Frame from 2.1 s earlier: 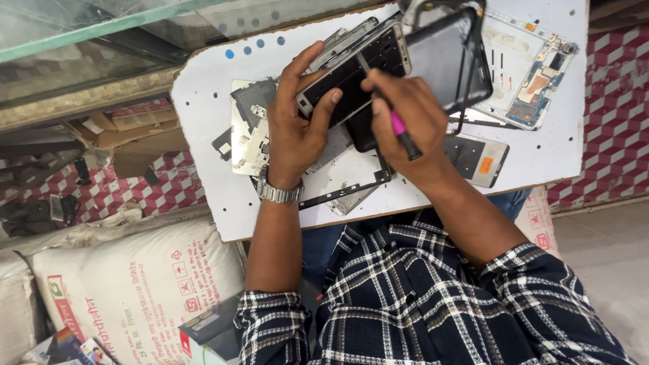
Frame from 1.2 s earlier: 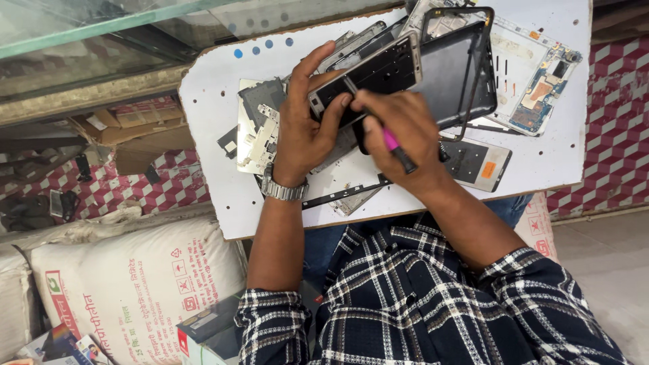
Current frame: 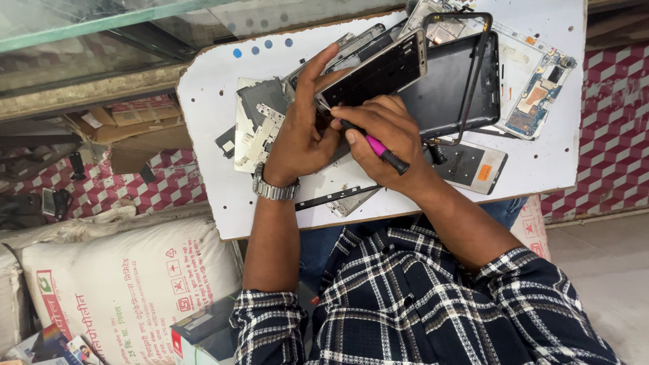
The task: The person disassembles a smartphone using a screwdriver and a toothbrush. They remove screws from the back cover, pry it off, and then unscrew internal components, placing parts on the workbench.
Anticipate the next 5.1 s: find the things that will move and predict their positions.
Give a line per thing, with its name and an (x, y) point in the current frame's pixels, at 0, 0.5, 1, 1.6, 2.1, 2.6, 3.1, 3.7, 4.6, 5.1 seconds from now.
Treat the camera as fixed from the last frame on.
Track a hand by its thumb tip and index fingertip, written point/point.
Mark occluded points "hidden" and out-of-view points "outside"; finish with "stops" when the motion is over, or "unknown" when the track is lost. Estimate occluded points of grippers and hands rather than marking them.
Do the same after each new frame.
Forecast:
silver-edged smartphone frame with black inner face: (371, 74) (370, 76) (365, 81) (365, 85) (363, 81) (359, 82) (362, 80) (363, 74) stops
pink and black screwdriver: (372, 143) (372, 146) (369, 146) (369, 154) (373, 160) (378, 158) (382, 155) (408, 138) (374, 155) (387, 147)
left hand: (338, 119)/(328, 46) (321, 91)/(346, 66) (319, 84)/(343, 63) (336, 91)/(345, 68) (339, 90)/(345, 65) (342, 95)/(343, 62) (344, 102)/(346, 63) stops
right hand: (348, 133)/(338, 110) (345, 136)/(337, 121) (342, 137)/(335, 129) (346, 148)/(342, 140) (353, 147)/(348, 139) (358, 141)/(356, 133) (365, 135)/(363, 126) (386, 116)/(382, 108) (352, 140)/(348, 128) (366, 131)/(364, 120)

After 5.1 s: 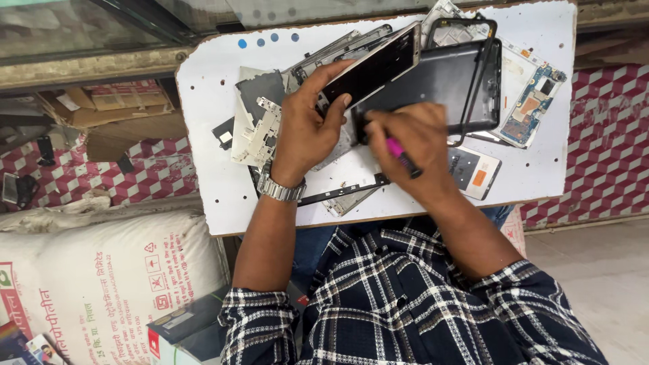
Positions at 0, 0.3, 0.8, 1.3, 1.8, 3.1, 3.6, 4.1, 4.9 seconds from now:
pink and black screwdriver: (392, 145) (381, 153) (388, 144) (409, 139) (392, 147) (392, 143) (396, 138) (370, 157) (377, 149)
left hand: (348, 98)/(352, 61) (349, 97)/(350, 59) (352, 97)/(356, 58) (348, 96)/(350, 58) (350, 96)/(352, 60) (348, 95)/(350, 59) (346, 97)/(347, 62) (346, 94)/(349, 58) (339, 87)/(342, 57)
right hand: (372, 129)/(372, 117) (365, 130)/(363, 120) (370, 123)/(369, 115) (392, 117)/(388, 109) (377, 126)/(377, 116) (372, 125)/(371, 113) (377, 116)/(377, 106) (356, 136)/(355, 125) (360, 129)/(359, 118)

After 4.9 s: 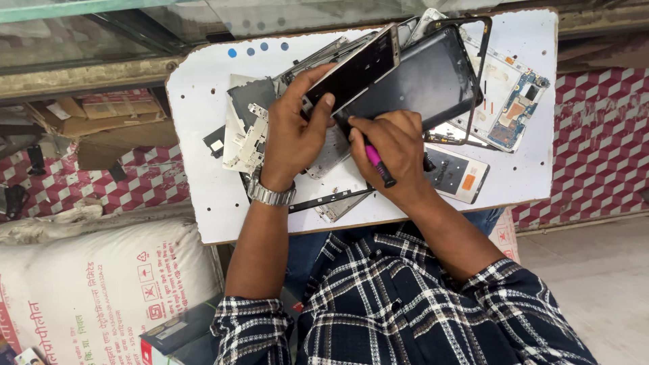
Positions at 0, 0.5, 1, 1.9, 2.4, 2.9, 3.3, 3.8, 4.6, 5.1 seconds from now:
silver-edged smartphone frame with black inner face: (353, 73) (354, 73) (367, 92) outside outside outside (412, 22) (413, 17) (410, 17) (407, 18)
pink and black screwdriver: (370, 152) (379, 151) (364, 170) (576, 100) (499, 86) (459, 79) (439, 75) (416, 77) (421, 73) (449, 56)
left hand: (332, 93)/(334, 64) (312, 79)/(333, 69) (331, 104)/(340, 68) outside unknown
right hand: (353, 134)/(352, 123) (354, 134)/(353, 122) (339, 158)/(337, 140) (524, 49)/(490, 16) unknown

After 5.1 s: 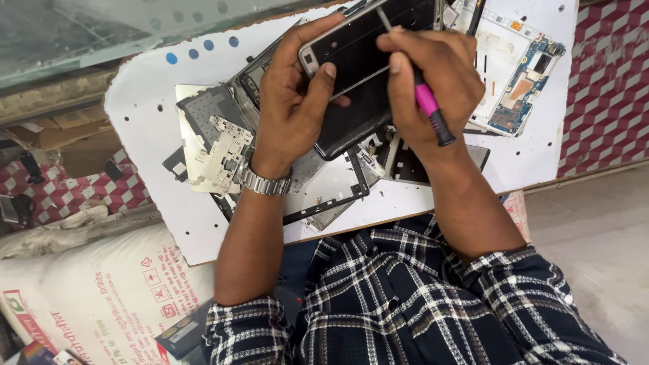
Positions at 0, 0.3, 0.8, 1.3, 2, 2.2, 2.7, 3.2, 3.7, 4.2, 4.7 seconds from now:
silver-edged smartphone frame with black inner face: (371, 43) (375, 40) (376, 39) (379, 36) (378, 35) (384, 34) (384, 37) (380, 43) (380, 39) (368, 41) (360, 37)
pink and black screwdriver: (422, 93) (410, 108) (393, 117) (379, 123) (407, 103) (387, 117) (392, 115) (387, 120) (384, 114) (377, 131) (400, 116)
left hand: (333, 65)/(333, 19) (332, 64)/(336, 23) (332, 67)/(340, 25) (336, 67)/(343, 20) (341, 65)/(343, 14) (338, 70)/(346, 20) (322, 74)/(350, 23) (309, 47)/(346, 23) (309, 44)/(344, 22) (329, 51)/(333, 24) (327, 49)/(327, 15)
right hand: (386, 58)/(383, 40) (383, 68)/(379, 53) (361, 79)/(357, 62) (350, 86)/(346, 68) (373, 65)/(367, 46) (352, 85)/(347, 69) (349, 92)/(342, 79) (349, 108)/(343, 103) (341, 94)/(334, 86) (342, 114)/(340, 110) (369, 90)/(366, 87)

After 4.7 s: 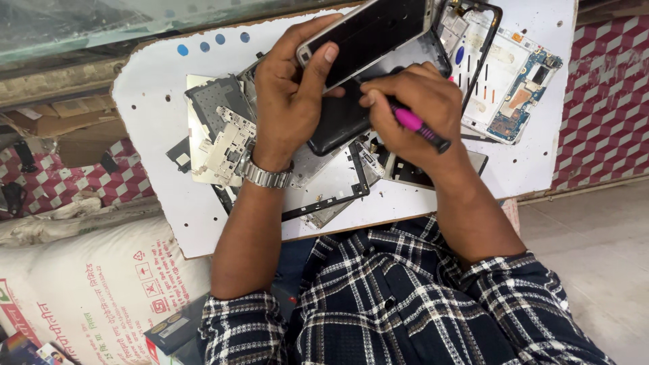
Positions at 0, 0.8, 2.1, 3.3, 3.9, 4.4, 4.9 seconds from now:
pink and black screwdriver: (405, 117) (439, 87) (467, 80) (477, 64) (476, 68) (450, 79) (479, 68)
right hand: (376, 91)/(372, 88) (419, 54)/(414, 61) (437, 49)/(429, 57) (456, 31)/(446, 38) (442, 35)/(437, 44) (434, 41)/(425, 47) (448, 32)/(443, 42)

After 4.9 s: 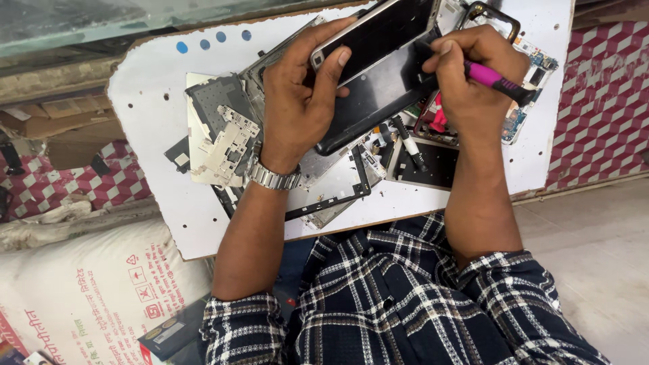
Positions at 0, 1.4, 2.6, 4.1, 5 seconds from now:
silver-edged smartphone frame with black inner face: (377, 34) (378, 37) (380, 47) (385, 42) (387, 44)
pink and black screwdriver: (480, 73) (472, 77) (470, 76) (418, 105) (420, 104)
left hand: (346, 53)/(346, 18) (348, 55)/(349, 20) (351, 57)/(352, 24) (352, 57)/(357, 26) (352, 59)/(358, 30)
right hand: (450, 37)/(444, 46) (443, 39)/(439, 48) (450, 30)/(447, 22) (386, 65)/(382, 60) (388, 65)/(386, 57)

